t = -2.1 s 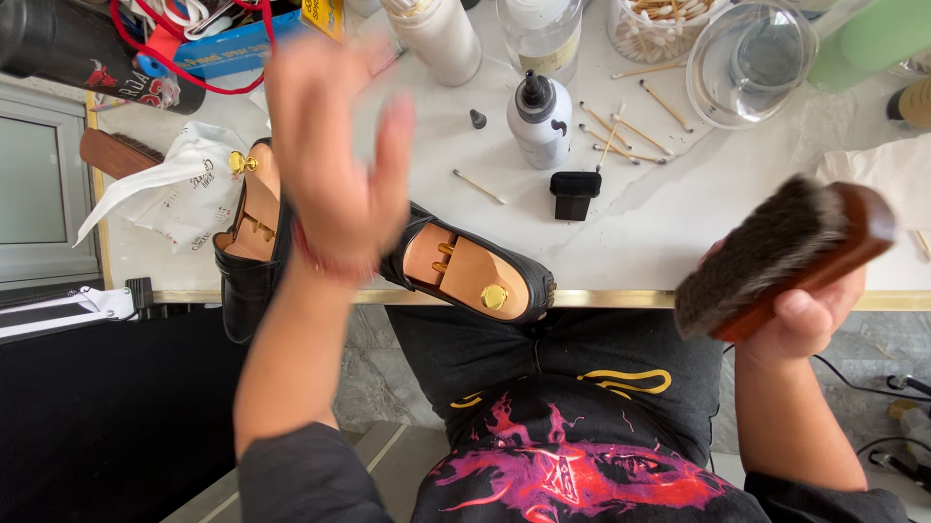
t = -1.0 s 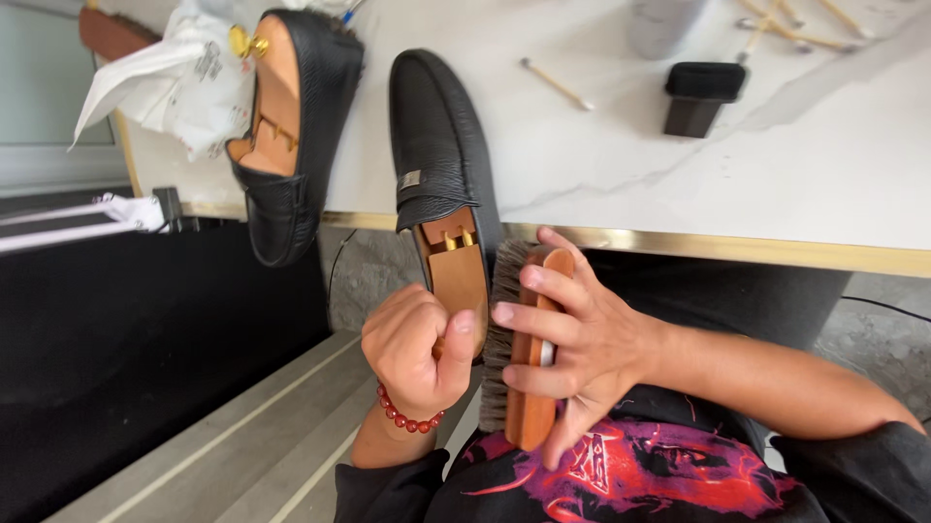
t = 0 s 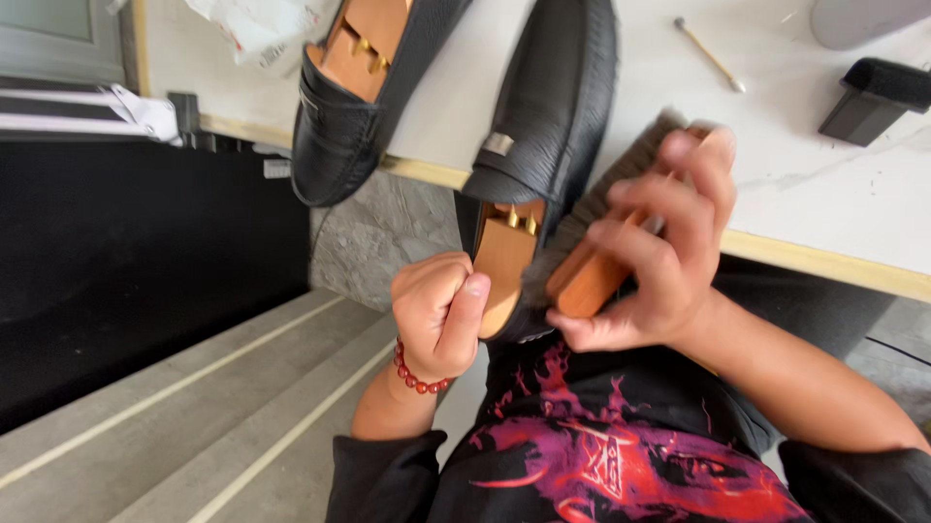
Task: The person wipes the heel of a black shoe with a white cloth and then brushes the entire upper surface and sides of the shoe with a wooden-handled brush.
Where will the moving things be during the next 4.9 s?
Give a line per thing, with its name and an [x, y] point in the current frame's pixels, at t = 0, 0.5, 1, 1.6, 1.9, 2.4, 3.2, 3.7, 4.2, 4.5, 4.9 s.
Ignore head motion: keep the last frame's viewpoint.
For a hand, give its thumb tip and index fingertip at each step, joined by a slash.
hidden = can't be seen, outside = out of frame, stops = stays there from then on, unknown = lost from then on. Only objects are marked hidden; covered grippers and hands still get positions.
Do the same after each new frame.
wooden-handled shoe brush: [626, 221] [632, 205] [623, 227] [548, 328] [605, 266] [611, 211] [590, 273] [612, 235] [615, 212] [608, 194] [542, 329]
left hand: [479, 273]/[452, 307] [456, 259]/[439, 290] [447, 258]/[428, 292] [479, 262]/[440, 297] [478, 263]/[444, 301] [479, 251]/[446, 290] [507, 259]/[475, 298] [520, 267]/[481, 304] [484, 282]/[441, 306] [488, 281]/[445, 307] [461, 267]/[420, 286]
right hand: [556, 319]/[575, 284] [560, 315]/[575, 281] [552, 364]/[549, 323] [552, 379]/[534, 338] [548, 340]/[560, 283] [569, 339]/[615, 191] [523, 385]/[569, 282] [551, 367]/[591, 271] [603, 305]/[598, 193] [592, 268]/[655, 163] [576, 320]/[553, 296]

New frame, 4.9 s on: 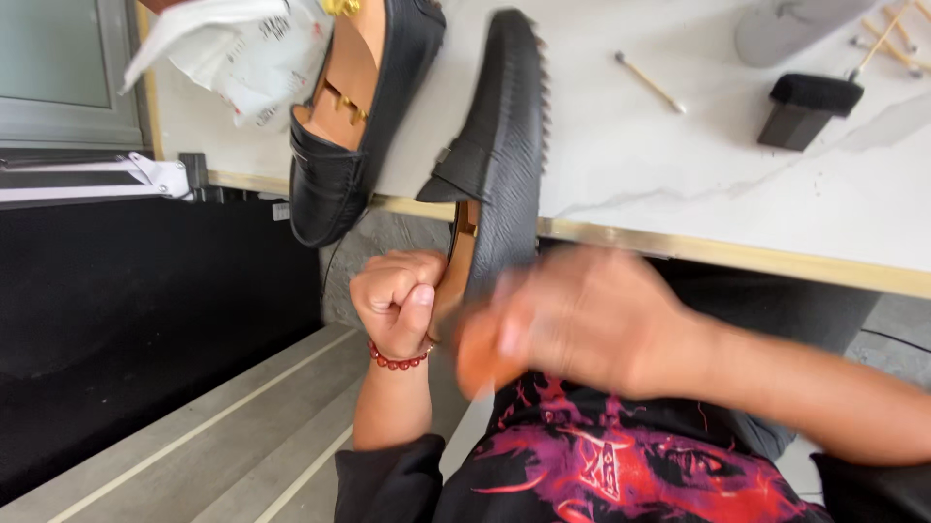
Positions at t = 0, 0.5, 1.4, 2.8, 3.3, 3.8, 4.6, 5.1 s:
black leather loafer with shoe tree: [490, 177] [486, 175] [543, 188] [554, 184] [552, 181] [535, 166] [537, 178] [546, 189]
wooden-handled shoe brush: [502, 334] [533, 288] [678, 231] [664, 257] [700, 197] [699, 194] [706, 215] [668, 300]
left hand: [431, 282]/[396, 302] [421, 278]/[386, 298] [549, 345]/[528, 223] [564, 180]/[544, 184] [576, 251]/[565, 201] [580, 259]/[554, 197] [585, 276]/[557, 203] [596, 284]/[558, 192]
right hand: [537, 324]/[506, 303] [565, 297]/[534, 273] [668, 270]/[715, 191] [630, 315]/[606, 259] [589, 284]/[661, 199] [655, 242]/[694, 207] [645, 237]/[707, 179] [629, 372]/[624, 363]

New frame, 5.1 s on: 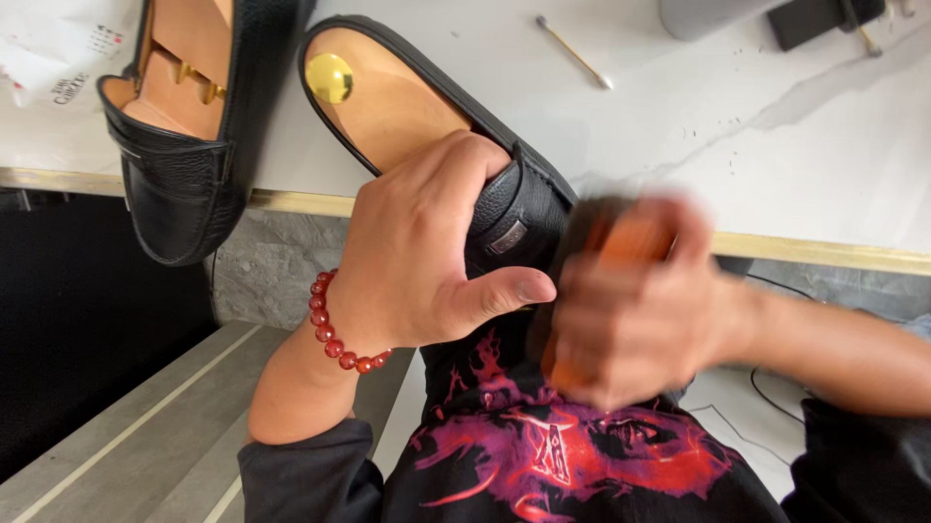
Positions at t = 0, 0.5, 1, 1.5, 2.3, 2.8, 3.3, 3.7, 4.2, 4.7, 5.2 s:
black leather loafer with shoe tree: [480, 174] [450, 159] [443, 165] [466, 183] [458, 163] [443, 128] [456, 158] [448, 135] [441, 137] [427, 128] [440, 129]
wooden-handled shoe brush: [611, 283] [641, 212] [657, 187] [573, 283] [674, 184] [635, 230] [544, 362] [566, 314] [516, 343] [600, 214] [653, 155]
left hand: [551, 290]/[492, 175] [534, 299]/[495, 190] [526, 294]/[497, 202] [519, 276]/[484, 203] [552, 314]/[485, 220] [562, 319]/[486, 215] [547, 303]/[494, 218] [536, 284]/[496, 186] [540, 269]/[487, 178] [495, 253]/[489, 162] [484, 231]/[508, 143]
right hand: [577, 361]/[574, 357] [565, 327]/[554, 278] [562, 287]/[617, 226] [553, 286]/[623, 248] [635, 378]/[646, 393] [564, 334]/[580, 359] [537, 351]/[543, 363] [548, 335]/[555, 334] [501, 323]/[516, 317] [511, 300]/[544, 221] [536, 272]/[574, 236]

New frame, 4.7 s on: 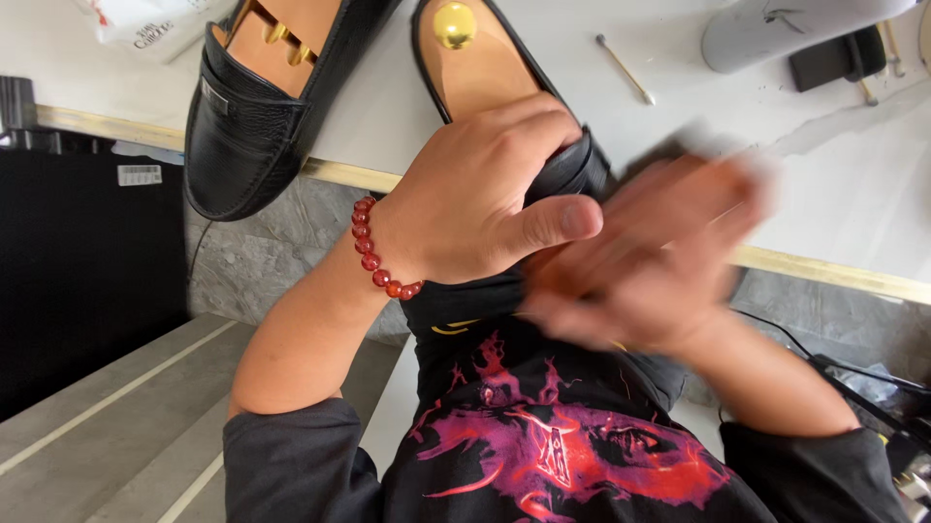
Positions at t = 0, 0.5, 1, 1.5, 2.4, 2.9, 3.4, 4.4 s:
black leather loafer with shoe tree: [516, 116] [539, 115] [535, 93] [563, 149] [528, 152] [539, 154] [544, 142] [528, 121]
wooden-handled shoe brush: [640, 225] [701, 174] [643, 199] [791, 202] [660, 201] [577, 328] [564, 330] [574, 276]
left hand: [586, 227]/[550, 162] [605, 195]/[576, 145] [608, 199]/[572, 146] [585, 219]/[561, 163] [590, 261]/[506, 210] [609, 247]/[523, 216] [615, 236]/[533, 194] [631, 200]/[546, 175]
right hand: [541, 299]/[587, 225] [574, 272]/[621, 239] [552, 283]/[562, 260] [642, 313]/[705, 276] [601, 316]/[611, 320] [577, 381]/[595, 387] [583, 349]/[586, 364] [513, 321]/[565, 278]

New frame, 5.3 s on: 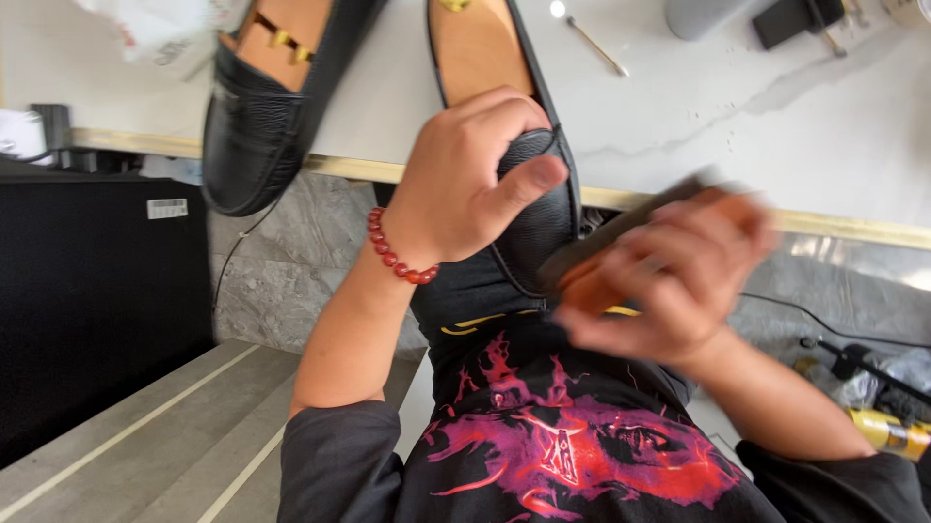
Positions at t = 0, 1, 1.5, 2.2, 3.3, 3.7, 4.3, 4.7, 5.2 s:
black leather loafer with shoe tree: [512, 138] [520, 130] [502, 110] [519, 123] [511, 151] [496, 128] [505, 108] [528, 134] [541, 159]
wooden-handled shoe brush: [655, 247] [585, 246] [553, 252] [627, 193] [638, 177] [579, 245] [641, 115] [670, 176] outside
white squeeze bottle with black nozzle: [706, 15] [706, 15] [706, 15] [706, 15] [706, 15] [706, 15] [706, 15] [706, 15] outside
left hand: [555, 173]/[534, 137] [605, 153]/[548, 135] [534, 118]/[539, 160] [527, 152]/[524, 183] [509, 143]/[526, 148] [507, 170]/[523, 150] [430, 111]/[547, 134] [522, 138]/[553, 127] [898, 52]/outside
right hand: [567, 308]/[617, 267] [499, 290]/[548, 261] [479, 295]/[513, 266] [536, 262]/[603, 215] [573, 282]/[574, 277] [535, 305]/[553, 266] [536, 262]/[553, 196] [587, 305]/[635, 230] outside

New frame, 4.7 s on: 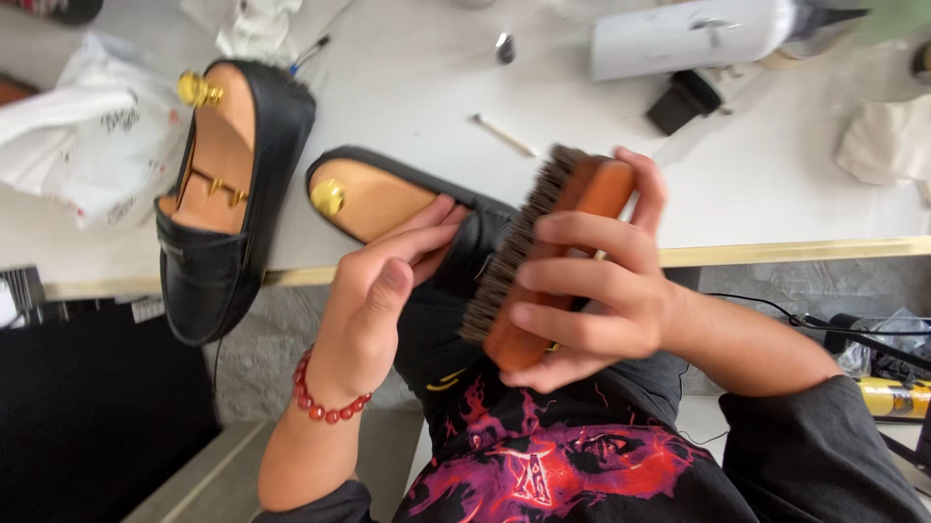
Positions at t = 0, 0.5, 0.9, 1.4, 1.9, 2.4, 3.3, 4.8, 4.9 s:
black leather loafer with shoe tree: [444, 225] [459, 244] [459, 244] [459, 244] [459, 244] [423, 218] [431, 218] [466, 241] [470, 248]
wooden-handled shoe brush: [550, 259] [868, 226] [843, 228] [715, 257] [645, 196] [502, 198] [546, 216] [542, 309] [532, 213]
white squeeze bottle with black nozzle: [706, 35] [842, 23] [811, 2] outside [363, 61] [363, 61] hidden hidden hidden
left hand: [405, 264]/[455, 225] [712, 127]/[771, 23] [726, 31]/outside [415, 15]/outside [374, 80]/[299, 11] [353, 270]/[434, 191] [243, 277]/[420, 162] [464, 345]/[481, 230] [464, 337]/[464, 215]
right hand: [506, 379]/[526, 312] [885, 308]/[912, 214] [873, 313]/[877, 212] [854, 251]/[694, 169] [660, 255]/[644, 153] [436, 302]/[448, 230] [490, 307]/[483, 274] [540, 371]/[530, 347] [531, 319]/[523, 287]

